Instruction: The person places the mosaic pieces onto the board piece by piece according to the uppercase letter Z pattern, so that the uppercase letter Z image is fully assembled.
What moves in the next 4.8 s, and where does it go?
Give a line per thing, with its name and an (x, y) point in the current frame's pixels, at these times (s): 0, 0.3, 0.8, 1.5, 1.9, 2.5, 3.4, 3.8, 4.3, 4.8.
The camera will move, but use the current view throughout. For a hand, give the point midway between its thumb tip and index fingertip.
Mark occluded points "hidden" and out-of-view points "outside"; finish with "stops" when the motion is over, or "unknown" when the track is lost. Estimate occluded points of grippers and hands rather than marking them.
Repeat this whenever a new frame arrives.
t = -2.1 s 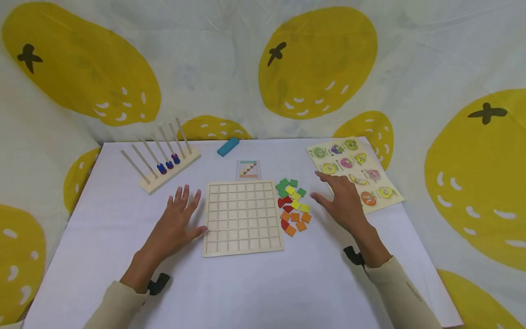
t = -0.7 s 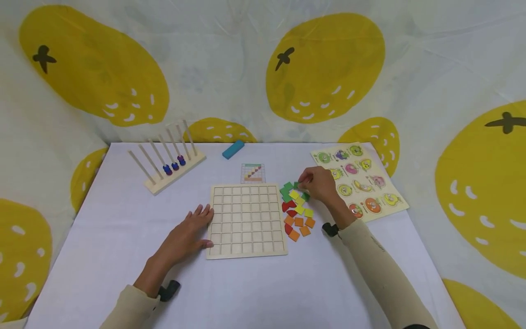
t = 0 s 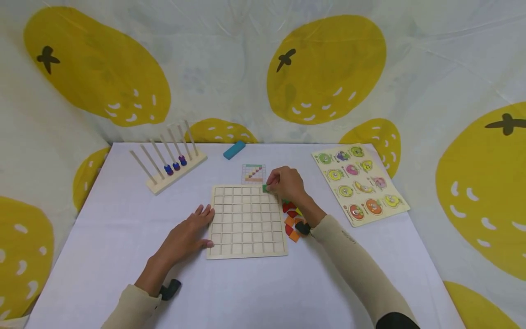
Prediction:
green square tile: (289, 187) (289, 187) (289, 187) (289, 187) (291, 187) (279, 181) (255, 189) stops
right hand: (273, 187) (271, 188) (279, 183) (294, 185) (297, 187) (285, 180) (261, 187) (262, 187) (286, 185) (290, 192)

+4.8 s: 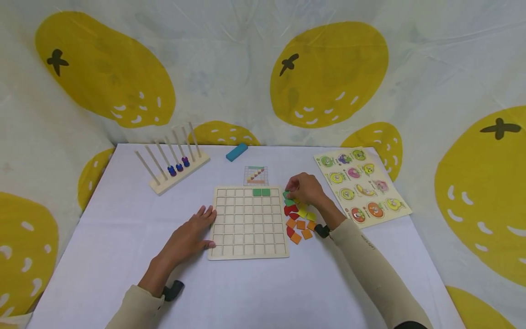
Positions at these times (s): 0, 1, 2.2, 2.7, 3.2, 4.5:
green square tile: (287, 194) (262, 187) (248, 193) stops
green square tile: (289, 202) (289, 202) (289, 202) (289, 202) (288, 198) (245, 190)
right hand: (292, 194) (268, 186) (260, 188) (288, 196) (293, 198) (251, 188)

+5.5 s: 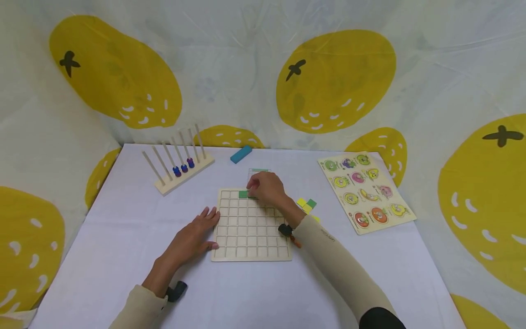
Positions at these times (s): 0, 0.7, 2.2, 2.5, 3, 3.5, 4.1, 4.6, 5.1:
green square tile: (311, 203) hidden (286, 192) (267, 190) (239, 192) (234, 194) stops
right hand: (254, 191) (300, 193) (293, 192) (273, 188) (245, 191) (239, 193) (246, 191) (277, 193) (301, 205)

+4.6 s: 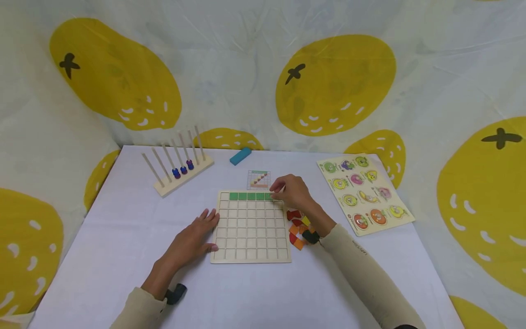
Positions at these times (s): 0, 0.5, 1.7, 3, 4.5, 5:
red quarter-circle tile: (297, 214) (297, 214) (294, 210) (268, 204) stops
yellow square tile: (299, 203) (299, 203) hidden hidden (299, 202) (289, 200)
right hand: (276, 195) (301, 206) (301, 212) (273, 203) (306, 204) (297, 199)

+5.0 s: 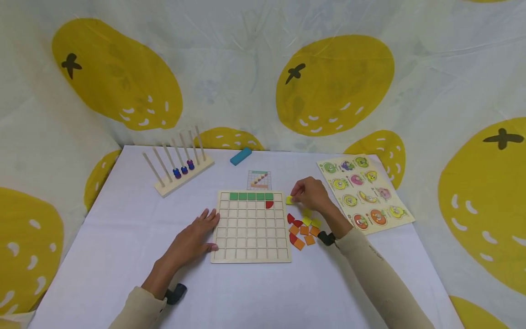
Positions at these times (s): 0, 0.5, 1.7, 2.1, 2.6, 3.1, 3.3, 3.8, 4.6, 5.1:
yellow square tile: (289, 200) (267, 198) (261, 205) stops
red quarter-circle tile: (290, 218) (290, 218) (290, 218) (290, 218) (291, 208) (291, 208) (291, 208) (280, 205) (261, 214) (260, 214)
right hand: (297, 199) (274, 198) (277, 202) (295, 212) (296, 210) (296, 210) (296, 209) (288, 205) (264, 212) (266, 210)

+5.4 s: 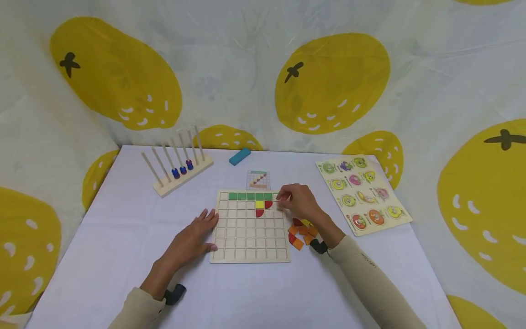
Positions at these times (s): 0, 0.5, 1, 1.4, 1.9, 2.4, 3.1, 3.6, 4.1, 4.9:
yellow square tile: (306, 212) (306, 212) (305, 211) (305, 212) (304, 213) (293, 209) (256, 207) (250, 213) stops
right hand: (283, 203) (307, 202) (310, 212) (309, 209) (309, 213) (299, 207) (262, 205) (254, 211) (256, 213) (298, 217)

